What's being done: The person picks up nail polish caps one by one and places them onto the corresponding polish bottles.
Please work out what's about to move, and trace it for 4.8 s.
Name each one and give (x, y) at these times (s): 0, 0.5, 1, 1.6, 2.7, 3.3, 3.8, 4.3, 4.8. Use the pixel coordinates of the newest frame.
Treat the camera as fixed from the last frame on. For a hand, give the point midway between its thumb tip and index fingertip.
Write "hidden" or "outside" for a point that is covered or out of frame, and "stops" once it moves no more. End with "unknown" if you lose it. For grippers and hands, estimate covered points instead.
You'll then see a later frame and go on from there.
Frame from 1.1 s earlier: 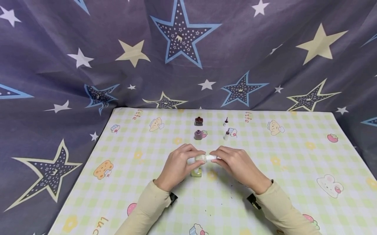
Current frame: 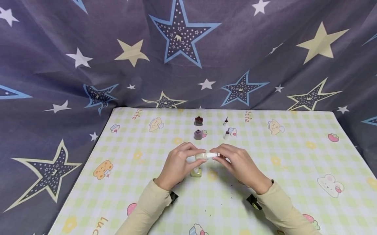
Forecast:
white cap of clear polish: (212, 155) (212, 155) (212, 155) (210, 153) (205, 149) (199, 149) stops
left hand: (201, 155) (201, 155) (200, 155) (199, 154) (197, 151) (195, 152) (191, 150) (190, 143) (190, 137)
right hand: (207, 155) (206, 155) (206, 156) (208, 153) (218, 149) (221, 149) (224, 147) (224, 142) (224, 138)

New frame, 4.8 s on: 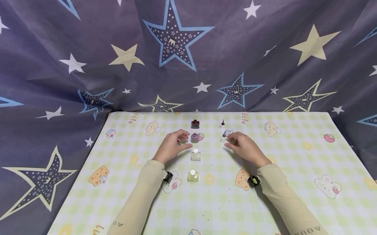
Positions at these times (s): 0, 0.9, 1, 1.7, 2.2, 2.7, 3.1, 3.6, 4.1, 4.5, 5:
purple nail polish bottle: (195, 138) (195, 137) (195, 137) (193, 138) (191, 138) (188, 138) (186, 139) (187, 143) (189, 147) (191, 150) (192, 152)
white cap with purple brush: (223, 138) (223, 137) (223, 137) (225, 137) (227, 136) (229, 137) (227, 139) (225, 141) (222, 144) (219, 149) (218, 151)
left hand: (186, 140) (191, 139) (191, 138) (189, 139) (187, 140) (184, 140) (182, 141) (185, 144) (186, 148) (187, 151) (188, 153)
right hand: (221, 141) (217, 142) (217, 141) (219, 141) (221, 141) (223, 140) (221, 141) (219, 143) (216, 146) (215, 149) (214, 151)

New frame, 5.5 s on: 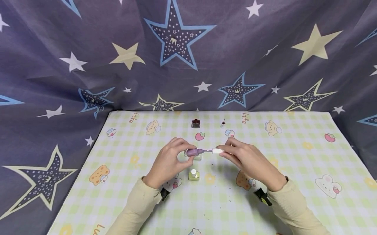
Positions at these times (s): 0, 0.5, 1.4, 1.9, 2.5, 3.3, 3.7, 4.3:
purple nail polish bottle: (194, 152) (195, 153) (199, 155) stops
left hand: (190, 153) (191, 153) (196, 154) stops

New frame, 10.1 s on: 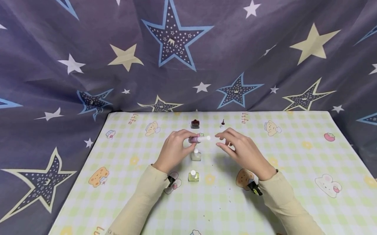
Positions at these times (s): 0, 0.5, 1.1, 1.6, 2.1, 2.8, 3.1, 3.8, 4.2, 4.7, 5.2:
white cap with purple brush: (204, 138) (201, 135) (195, 135) stops
dark red nail polish bottle: (195, 124) (195, 124) (195, 124) (195, 124) (195, 124) (195, 123) (195, 123) (192, 124) (188, 125) (185, 127) (186, 133)
left hand: (192, 140) (192, 139) (191, 141) (187, 138) (186, 130) (188, 125) (190, 125) (187, 125) (183, 126) (180, 127) (183, 132)
right hand: (211, 141) (215, 138) (217, 136) (219, 134) (219, 130) (217, 126) (216, 127) (219, 126) (219, 126) (218, 124) (217, 127)

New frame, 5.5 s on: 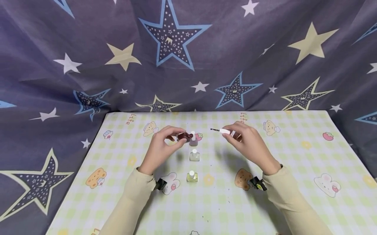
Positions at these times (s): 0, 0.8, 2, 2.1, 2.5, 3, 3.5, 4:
dark red nail polish bottle: (184, 136) (190, 150) (194, 153) (195, 153) stops
white cap with dark red brush: (225, 132) (219, 150) (214, 153) (213, 153) (210, 154) stops
left hand: (182, 136) (188, 149) (192, 153) (193, 153) stops
right hand: (217, 132) (212, 151) (206, 154) (205, 154) (203, 155) (205, 159) (202, 155) (203, 157)

